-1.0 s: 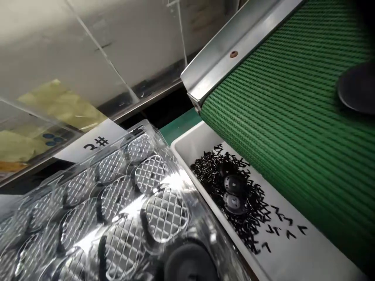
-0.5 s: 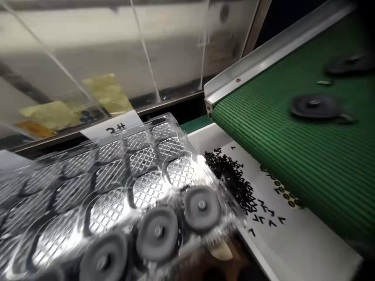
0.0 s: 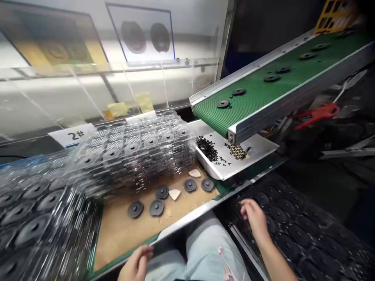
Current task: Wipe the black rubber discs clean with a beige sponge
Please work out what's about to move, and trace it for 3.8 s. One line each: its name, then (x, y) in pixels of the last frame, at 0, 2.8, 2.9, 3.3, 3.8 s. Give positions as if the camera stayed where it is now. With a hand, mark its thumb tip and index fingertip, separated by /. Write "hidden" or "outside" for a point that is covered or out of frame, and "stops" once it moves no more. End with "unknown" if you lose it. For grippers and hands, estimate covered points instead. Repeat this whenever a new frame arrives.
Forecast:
stack of black rubber discs: hidden (165, 253) (157, 277) outside outside
left hand: (145, 251)/(152, 249) (164, 252)/(174, 229) outside/(160, 250) outside outside

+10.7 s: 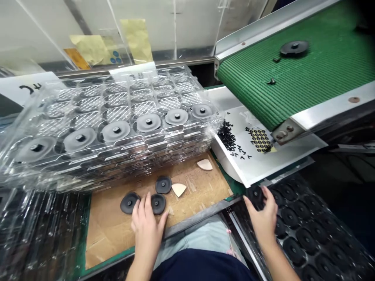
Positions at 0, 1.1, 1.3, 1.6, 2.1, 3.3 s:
black rubber disc: (157, 205) (172, 216) (194, 236) (179, 246) (149, 235) (149, 233)
left hand: (165, 209)/(150, 195) (177, 228)/(162, 200) (194, 258)/(184, 212) (182, 271)/(167, 221) (157, 253)/(141, 220) (135, 251)/(148, 212)
right hand: (245, 197)/(264, 188) (235, 209)/(238, 198) (201, 215)/(191, 223) (184, 225)/(181, 239) (158, 240)/(160, 262) (167, 236)/(173, 246)

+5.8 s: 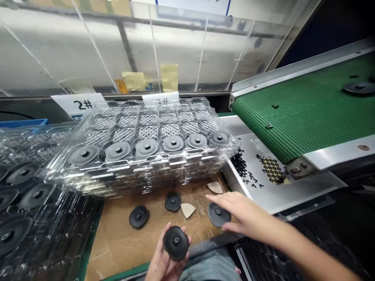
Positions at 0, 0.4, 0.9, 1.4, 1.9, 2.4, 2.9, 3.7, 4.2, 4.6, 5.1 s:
black rubber disc: (176, 243) (166, 239) (154, 241) (157, 250) (173, 245) (179, 274) (177, 269) (167, 255) (168, 264) (169, 273) outside
black rubber disc: (219, 214) (203, 201) stops
beige triangular sponge: (187, 210) (187, 210) (182, 227) (163, 269) (164, 255) (173, 241) (165, 243) (167, 257) (169, 254) (199, 261) (176, 260)
left hand: (164, 251)/(169, 226) (151, 242)/(159, 224) (141, 248)/(152, 228) (154, 256)/(163, 228) (166, 268)/(177, 230) outside/(190, 244) (165, 277)/(178, 243) (166, 260)/(171, 239) unknown
right hand: (228, 221)/(210, 192) (196, 211)/(197, 196) (184, 228)/(181, 222) (159, 259)/(148, 256) (177, 262)/(164, 252) (180, 255)/(161, 255) (179, 244)/(165, 240) (167, 263)/(155, 261) (186, 254)/(169, 258) (199, 251)/(191, 245) (181, 265)/(162, 267)

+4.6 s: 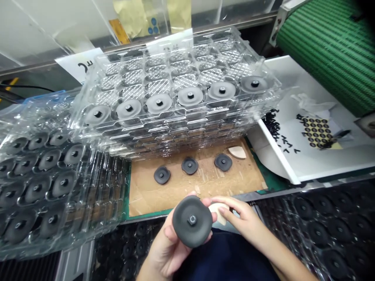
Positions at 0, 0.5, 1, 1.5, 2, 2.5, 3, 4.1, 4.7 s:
black rubber disc: (192, 222) (198, 228) (196, 230) (197, 209) (270, 210) (298, 180) (300, 182) hidden hidden
beige triangular sponge: (219, 212) (198, 210) (175, 216) (212, 188) (215, 185) stops
black rubber disc: hidden hidden hidden hidden hidden hidden hidden (287, 125) (243, 203)
left hand: (170, 230)/(193, 196) (183, 229)/(200, 210) (183, 231)/(194, 210) (179, 212)/(195, 189) (239, 193)/(259, 200) (240, 200)/(245, 201) (234, 200)/(238, 200) (222, 191)/(222, 191) (233, 199)/(232, 192)
right hand: (220, 205)/(210, 199) (205, 217)/(185, 217) (207, 216)/(186, 216) (220, 189)/(213, 177) (262, 227)/(270, 191) (284, 175)/(306, 173) (282, 179)/(317, 174) (278, 124)/(276, 125) (247, 179)/(237, 196)

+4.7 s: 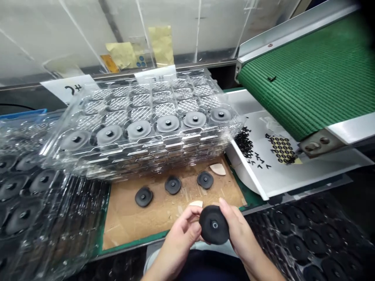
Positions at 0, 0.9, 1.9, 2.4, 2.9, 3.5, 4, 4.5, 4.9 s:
black rubber disc: (214, 225) (189, 233) (288, 189) hidden hidden hidden hidden hidden hidden
black rubber disc: hidden hidden (240, 135) (238, 135) (257, 144) (174, 237) (174, 238) (323, 210) (295, 188)
left hand: (202, 222)/(205, 214) (178, 226)/(193, 219) (214, 219)/(213, 218) unknown
right hand: (217, 200)/(212, 217) (193, 209)/(184, 210) (286, 182)/(293, 179) (234, 142)/(233, 133) (261, 150)/(256, 147) (200, 257)/(206, 209) (183, 253)/(177, 213) (303, 209)/(325, 208) (285, 187)/(300, 184)

